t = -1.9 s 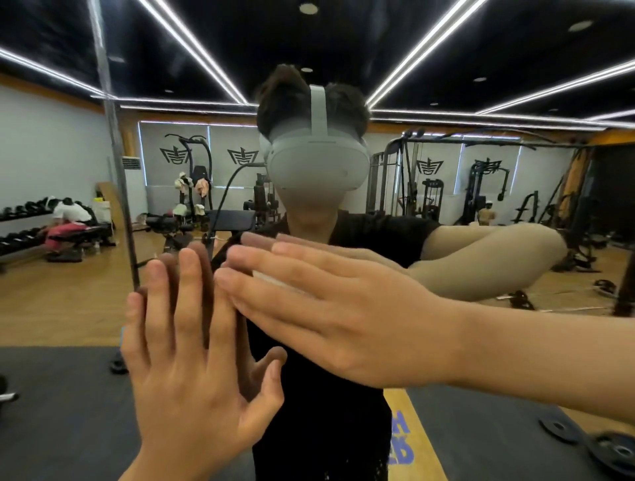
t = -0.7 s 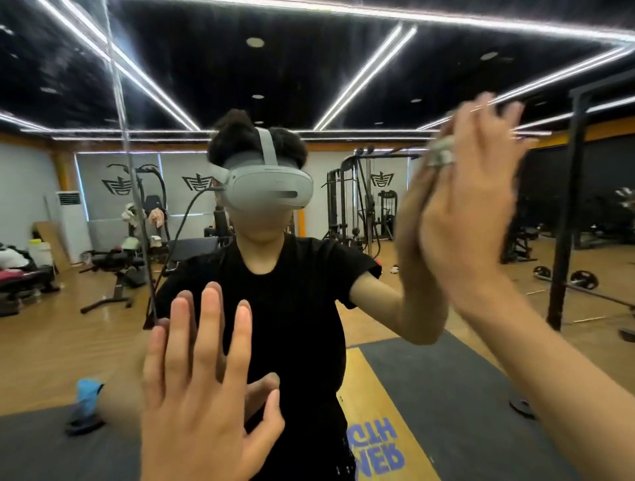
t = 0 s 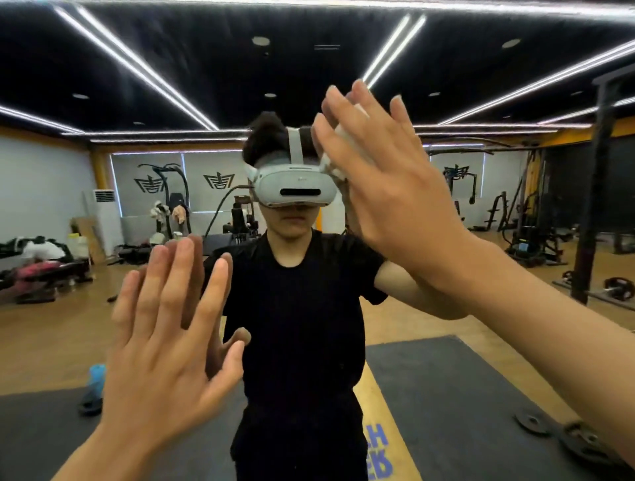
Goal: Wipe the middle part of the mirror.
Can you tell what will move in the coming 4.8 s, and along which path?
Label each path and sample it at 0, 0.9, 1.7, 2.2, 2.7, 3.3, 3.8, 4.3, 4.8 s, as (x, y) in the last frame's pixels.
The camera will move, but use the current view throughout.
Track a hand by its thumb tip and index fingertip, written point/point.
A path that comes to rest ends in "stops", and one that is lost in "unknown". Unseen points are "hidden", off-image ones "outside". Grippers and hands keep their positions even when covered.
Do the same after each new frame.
folded white cloth: (343, 139) (265, 100) (302, 226) (354, 236) (476, 260) (337, 325) (388, 258) (564, 239) (475, 216)
left hand: (235, 333)/(219, 253) (257, 326)/(233, 254) (257, 326)/(239, 258) (261, 324)/(222, 253) (260, 326)/(220, 254) (251, 329)/(219, 257) (257, 326)/(214, 252) (382, 312)/(359, 240) (388, 312)/(363, 246)
right hand: (353, 165)/(336, 109) (292, 142)/(248, 103) (313, 253)/(281, 220) (346, 264)/(331, 221) (479, 266)/(471, 223) (343, 344)/(323, 305) (381, 291)/(370, 241) (556, 254)/(549, 220) (462, 252)/(459, 198)

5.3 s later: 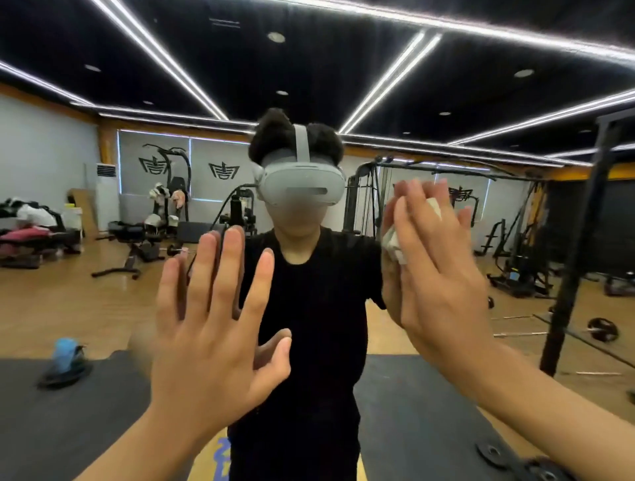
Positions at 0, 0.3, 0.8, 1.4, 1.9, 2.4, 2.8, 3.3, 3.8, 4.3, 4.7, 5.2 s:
folded white cloth: (412, 228) (365, 241) (329, 243) (398, 253) (395, 231) (335, 175) (271, 107) (315, 89) (482, 150) (441, 218) (365, 207) (324, 210)
right hand: (394, 246)/(398, 191) (365, 264)/(353, 223) (323, 271)/(316, 226) (397, 267)/(398, 225) (388, 248)/(382, 205) (329, 210)/(310, 157) (272, 129)/(267, 62) (328, 88)/(320, 52) (484, 161)/(506, 107) (443, 239)/(446, 184) (337, 238)/(341, 187) (314, 254)/(296, 195)

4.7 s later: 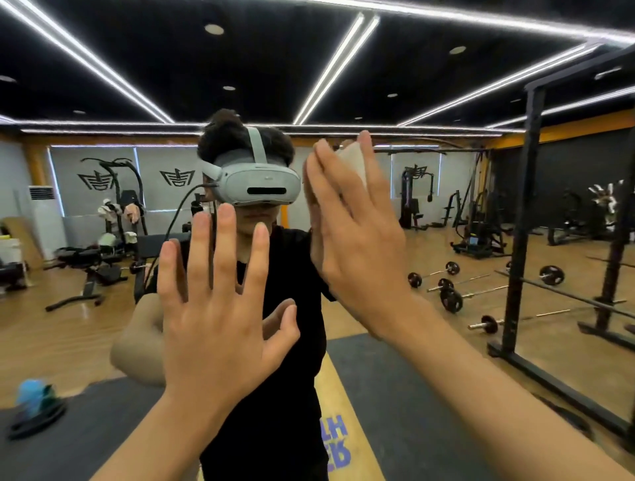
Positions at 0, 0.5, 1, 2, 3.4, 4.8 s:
folded white cloth: (347, 167) (310, 172) (441, 260) (404, 248) (511, 206) hidden
left hand: (281, 291)/(248, 221) (284, 293)/(248, 224) (281, 293)/(249, 223) (278, 295)/(249, 225) (455, 282)/(451, 217) (446, 284)/(443, 222)
right hand: (325, 200)/(323, 149) (306, 218)/(284, 159) (436, 275)/(436, 232) (399, 259)/(400, 220) (519, 211)/(509, 177) (461, 97)/(441, 48)

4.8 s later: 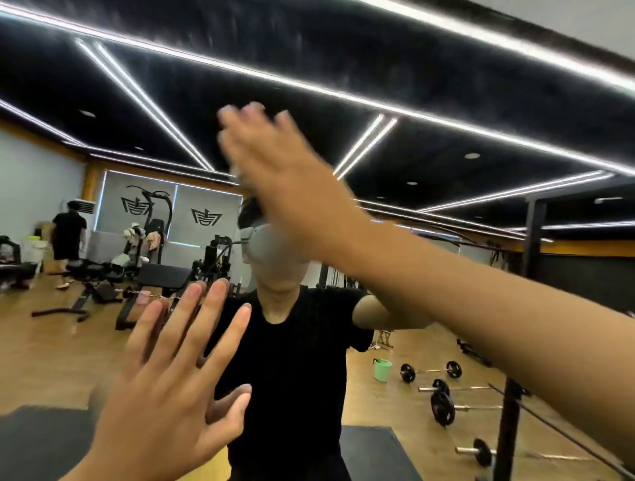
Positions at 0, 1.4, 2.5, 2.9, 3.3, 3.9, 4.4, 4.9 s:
folded white cloth: hidden (359, 414) (581, 404) (575, 376) (569, 349) (560, 310) (532, 291) (487, 214)
left hand: (239, 383)/(241, 305) (246, 390)/(243, 300) (409, 418)/(413, 326) (392, 414)/(380, 323) (432, 415)/(413, 328) (409, 390)/(374, 319) (419, 394)/(388, 318) (398, 392)/(389, 316)
right hand: (272, 178)/(230, 128) (353, 435)/(386, 397) (593, 416)/(580, 378) unknown

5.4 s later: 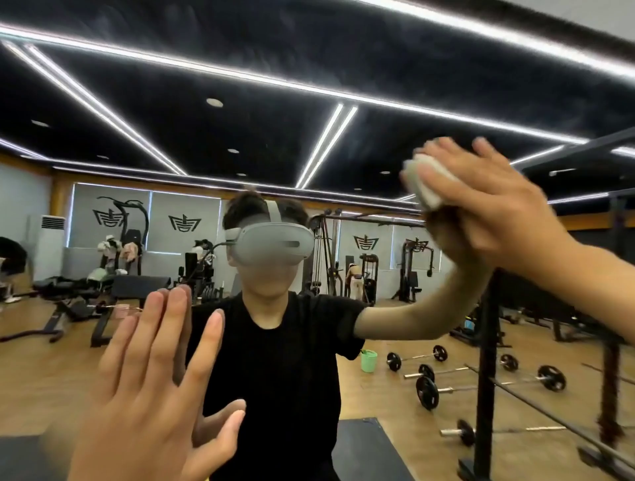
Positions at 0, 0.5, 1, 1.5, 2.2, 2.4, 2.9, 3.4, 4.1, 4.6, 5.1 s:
folded white cloth: (432, 180) (136, 164) (442, 175) (180, 171) (330, 170) (223, 164) (417, 197) (430, 204) (466, 167) (536, 240) (477, 196)
left hand: (238, 383)/(210, 307) (227, 392)/(210, 311) (230, 378)/(207, 306) (222, 384)/(209, 306) (226, 394)/(211, 311) (221, 392)/(209, 311) (231, 395)/(209, 308) (405, 366)/(398, 287) (400, 361)/(388, 292) (403, 362)/(395, 292) (397, 365)/(389, 293)
right hand: (446, 201)/(425, 157) (199, 179)/(128, 148) (455, 190)/(437, 151) (235, 193)/(170, 151) (329, 196)/(332, 140) (263, 207)/(228, 153) (423, 216)/(415, 176) (438, 222)/(434, 183) (474, 184)/(463, 147) (544, 255)/(533, 220) (482, 219)/(478, 181)

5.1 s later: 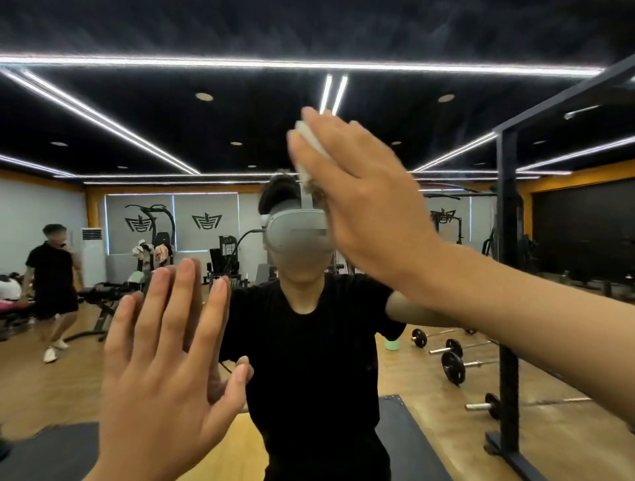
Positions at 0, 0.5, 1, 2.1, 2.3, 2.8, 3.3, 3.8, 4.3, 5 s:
folded white cloth: (312, 151) (377, 156) (268, 105) (242, 173) (251, 194) (356, 187) (348, 198) (347, 182) (346, 165) (430, 220)
left hand: (238, 360)/(217, 280) (230, 357)/(205, 280) (239, 358)/(218, 279) (240, 356)/(217, 278) (238, 358)/(217, 282) (221, 362)/(215, 285) (220, 367)/(215, 289) (218, 365)/(211, 286) (223, 368)/(217, 288) (217, 366)/(214, 291)
right hand: (327, 178)/(304, 131) (390, 170)/(370, 135) (297, 145)/(265, 75) (258, 203)/(233, 151) (275, 212)/(240, 176) (360, 202)/(353, 168) (356, 215)/(336, 181) (245, 217)/(204, 185) (342, 182)/(350, 145) (438, 237)/(419, 191)

